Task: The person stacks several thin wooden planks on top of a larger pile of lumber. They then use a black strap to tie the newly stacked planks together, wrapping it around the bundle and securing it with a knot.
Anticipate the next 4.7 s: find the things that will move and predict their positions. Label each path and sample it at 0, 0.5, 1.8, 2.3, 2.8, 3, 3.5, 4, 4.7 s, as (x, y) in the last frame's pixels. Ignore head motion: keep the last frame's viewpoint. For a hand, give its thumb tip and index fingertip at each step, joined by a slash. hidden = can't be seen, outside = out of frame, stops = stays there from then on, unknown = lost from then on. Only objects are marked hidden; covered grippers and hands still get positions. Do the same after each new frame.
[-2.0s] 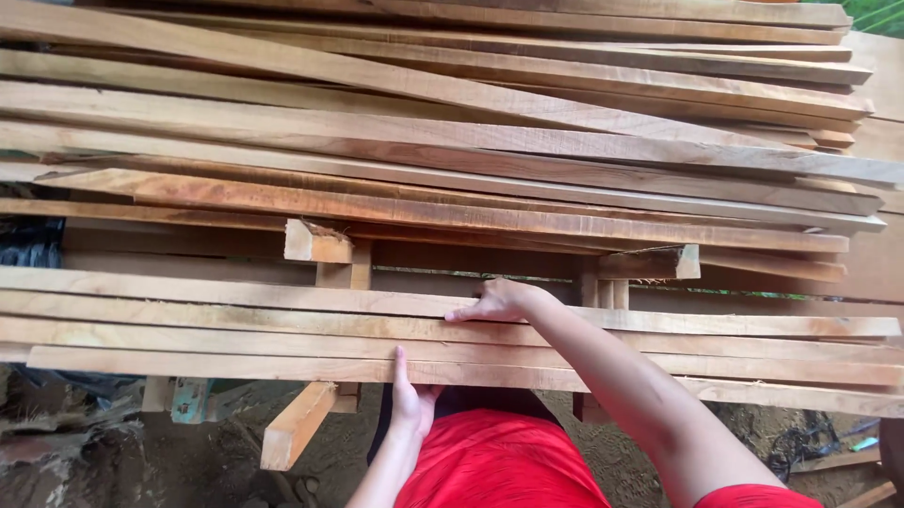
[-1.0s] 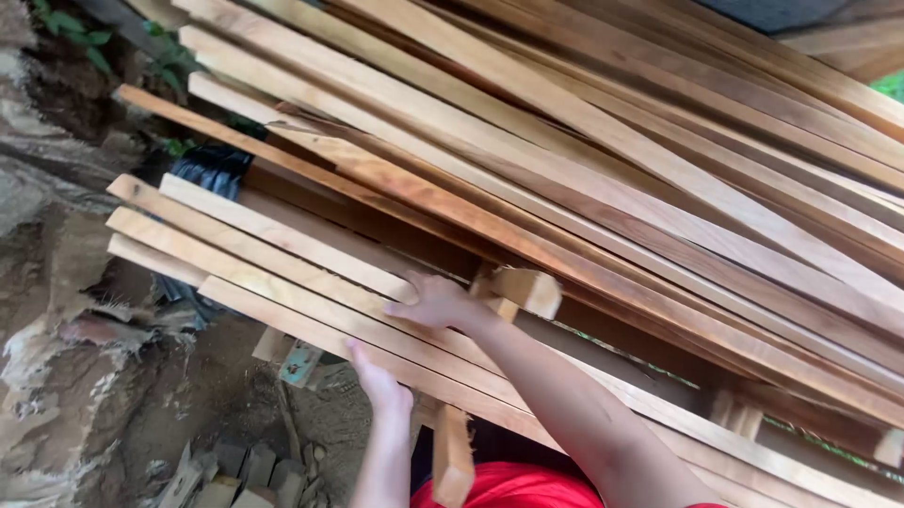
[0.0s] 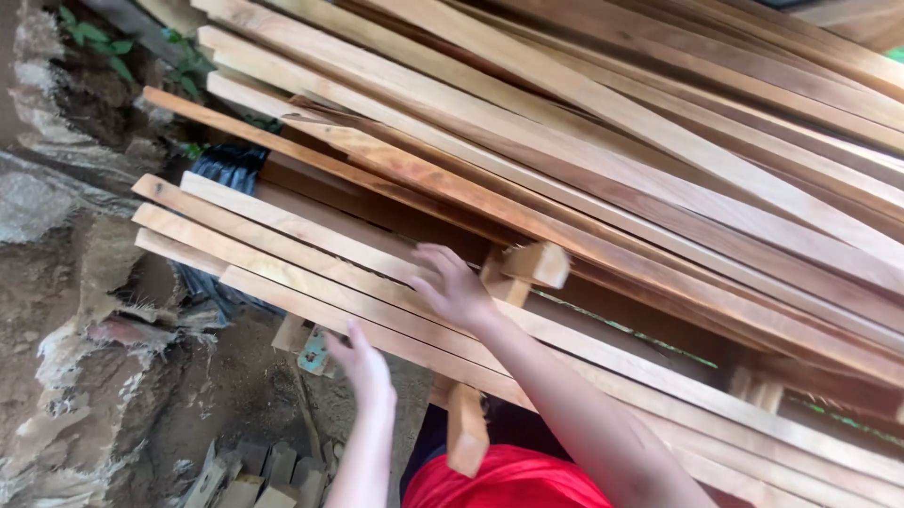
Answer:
bundle of thin wooden planks: (600, 395) (626, 397) (627, 396) (626, 404) (620, 410) (614, 413) (616, 404) (603, 400) (613, 395)
left hand: (354, 321)/(330, 323) (631, 480)/(657, 386) (608, 441)/(658, 377) (637, 441)/(646, 370) (662, 408)/(629, 374) (654, 400)/(631, 367) (657, 393)/(630, 356) (648, 387)/(622, 354) (617, 335)/(597, 341)
right hand: (413, 288)/(418, 255) (644, 467)/(627, 461) (631, 445)/(623, 425) (700, 467)/(701, 451) (660, 371)/(664, 392) (649, 365)/(649, 376) (641, 360)/(634, 361) (597, 335)/(588, 343) (649, 348)/(658, 380)

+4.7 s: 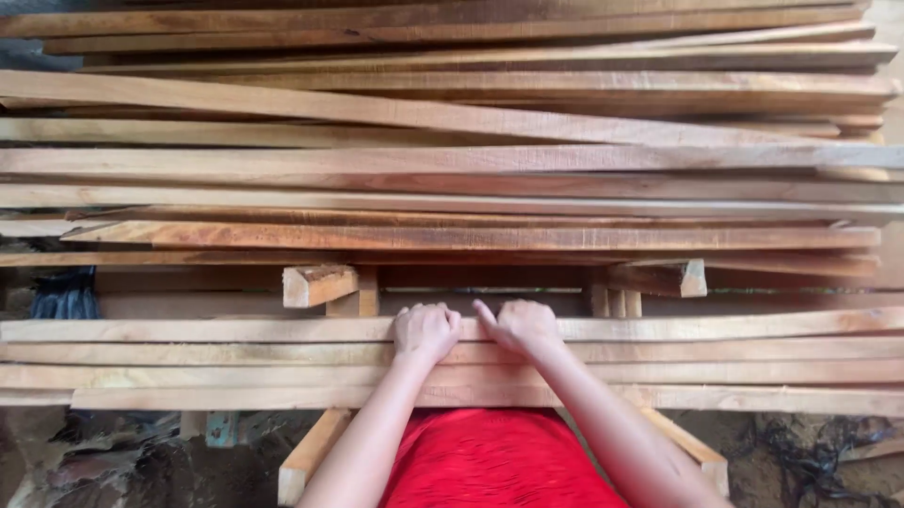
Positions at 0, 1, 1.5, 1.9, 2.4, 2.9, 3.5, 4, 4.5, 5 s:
bundle of thin wooden planks: (480, 363) (486, 377) (485, 370) (478, 353) (484, 349) (499, 350) (491, 356) (503, 357) (496, 353) (458, 371)
left hand: (448, 311)/(440, 323) (458, 385)/(438, 346) (364, 393)/(398, 389) (365, 375)/(388, 368) (581, 295)/(567, 291) (614, 310)/(553, 314) (514, 356)/(491, 310) (489, 367)/(478, 332) (492, 365)/(475, 334) outside
right hand: (474, 311)/(507, 332) (499, 383)/(525, 336) (586, 383)/(565, 383) (584, 366)/(569, 371) (639, 378)/(588, 357) (643, 366)/(604, 356) (559, 368)/(532, 380) (456, 306)/(501, 322) (447, 306)/(500, 318) (366, 395)/(368, 339)

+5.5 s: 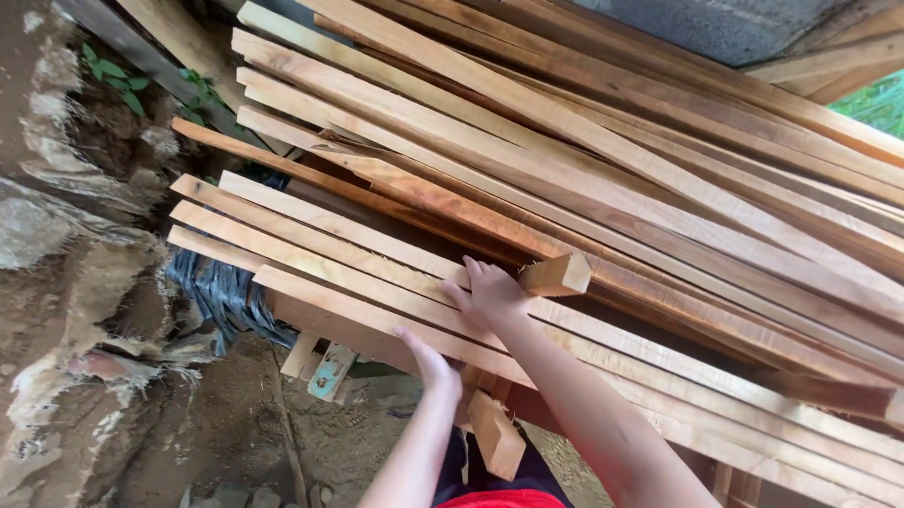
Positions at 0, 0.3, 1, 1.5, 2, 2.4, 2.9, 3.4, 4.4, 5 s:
bundle of thin wooden planks: (607, 388) (622, 391) (609, 386) (583, 378) (571, 370) (546, 378) (571, 362) (588, 377) (638, 378) (638, 378)
left hand: (403, 329)/(418, 326) (390, 334)/(406, 327) (398, 332)/(412, 336) (366, 319)/(385, 312) (350, 301)/(354, 308) (322, 289)/(339, 291) (378, 331)/(387, 330) (390, 325)/(403, 329) (266, 312)/(252, 310) (254, 322)/(260, 312)
right hand: (446, 285)/(470, 256) (423, 266)/(459, 272) (418, 266)/(456, 276) (366, 262)/(400, 248) (355, 256)/(389, 241) (325, 248)/(348, 252) (385, 274)/(412, 252) (389, 266)/(428, 267) (262, 299)/(280, 298) (279, 286)/(289, 291)

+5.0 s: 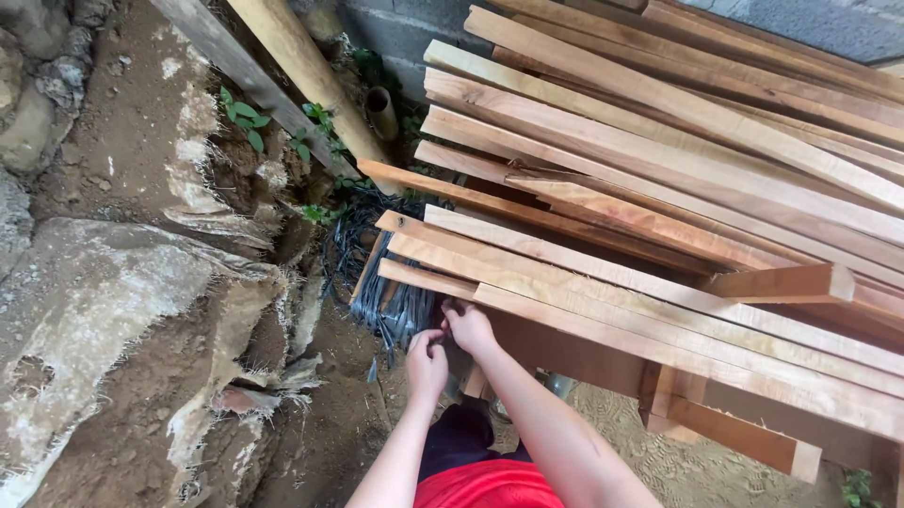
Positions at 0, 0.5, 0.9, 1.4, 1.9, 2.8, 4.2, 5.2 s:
bundle of thin wooden planks: (784, 364) (784, 364) (784, 364) (804, 372) (768, 368) (771, 366) (800, 380) (800, 380)
black plastic strap: (446, 316) (481, 327) (670, 261) (663, 284) (687, 303) (671, 313) (663, 395) (644, 364)
left hand: (435, 342)/(438, 332) (449, 338)/(443, 319) (452, 342)/(435, 320) (519, 339)/(531, 329) (546, 325)/(558, 304) (544, 328)/(557, 305) (606, 411)/(603, 397) (654, 445)/(649, 429)
right hand: (442, 306)/(444, 310) (489, 340)/(493, 339) (669, 259)/(681, 260) (621, 262)/(611, 238) (612, 260)/(596, 256) (597, 254)/(598, 257) (693, 358)/(687, 347) (662, 286)/(658, 275)

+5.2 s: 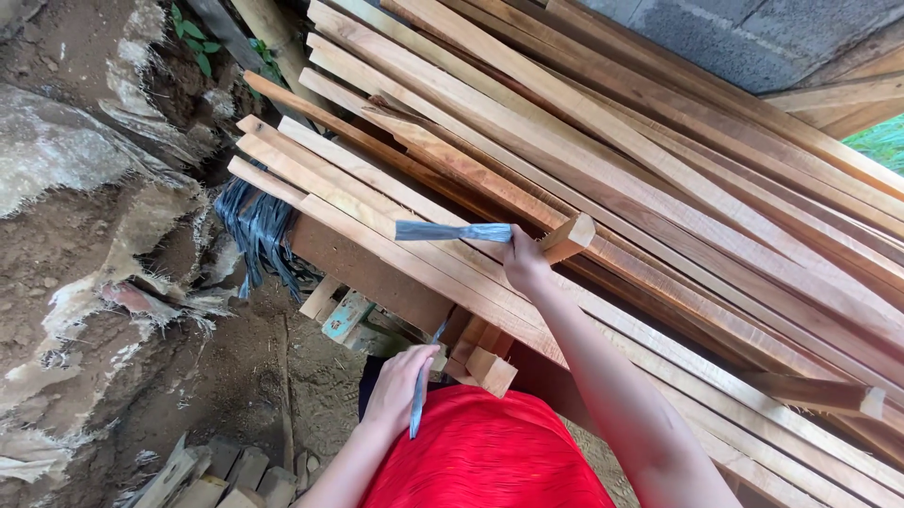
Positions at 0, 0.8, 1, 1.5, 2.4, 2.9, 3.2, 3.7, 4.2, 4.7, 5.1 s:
black plastic strap: (459, 299) (480, 254) (485, 249) (497, 238) (481, 235) (487, 215) (483, 214) (474, 212) (462, 204) stops
left hand: (429, 362)/(434, 350) (473, 277)/(471, 284) (481, 266)/(482, 270) (495, 249)/(497, 243) (488, 244)/(493, 236) (455, 244)/(461, 239) (473, 238)/(476, 234) (473, 228)/(477, 214) (470, 209)/(475, 207) (464, 210)/(457, 218) (501, 202)/(497, 200)
right hand: (506, 239)/(508, 231) (505, 208)/(496, 219) (503, 214)/(494, 231) (515, 195)/(501, 216) (497, 224)/(487, 217) (491, 205)/(482, 212) (493, 184)/(482, 195) (478, 179)/(478, 198) (514, 182)/(486, 173) (477, 224)/(473, 225) (474, 238)/(475, 226)

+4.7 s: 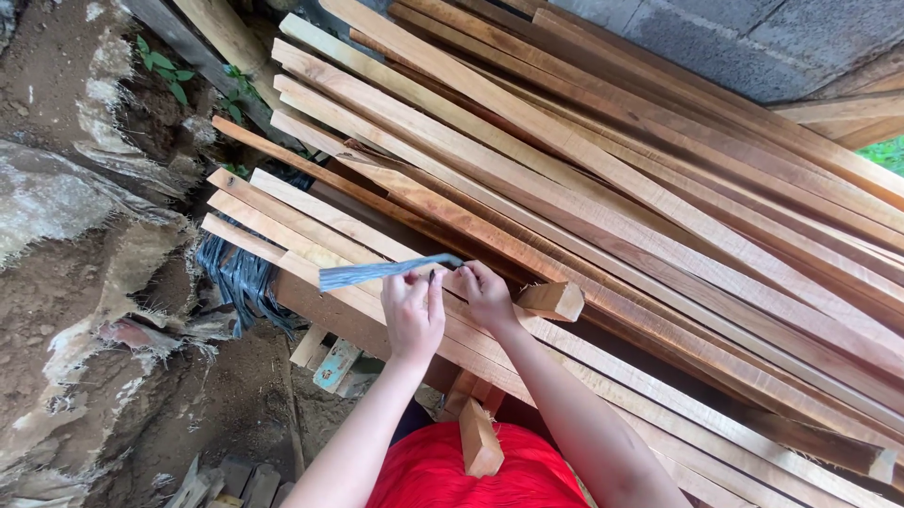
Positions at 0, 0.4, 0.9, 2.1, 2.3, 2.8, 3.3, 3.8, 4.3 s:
black plastic strap: (441, 261) (445, 262) (455, 288) (457, 300) (455, 296) (454, 284) stops
left hand: (442, 277)/(436, 281) (482, 261)/(479, 256) (483, 251)/(471, 263) (461, 296)/(456, 297) (459, 279)/(454, 281) (461, 265)/(458, 267) (466, 279)/(462, 278) (468, 276)/(460, 275) (459, 281)/(452, 277)
right hand: (462, 273)/(458, 273) (460, 288)/(460, 274) (458, 290)/(456, 280) (478, 298)/(470, 294) (473, 303)/(463, 305) (465, 287)/(465, 282) (480, 266)/(483, 264) (471, 266)/(472, 258) (473, 262)/(476, 270)

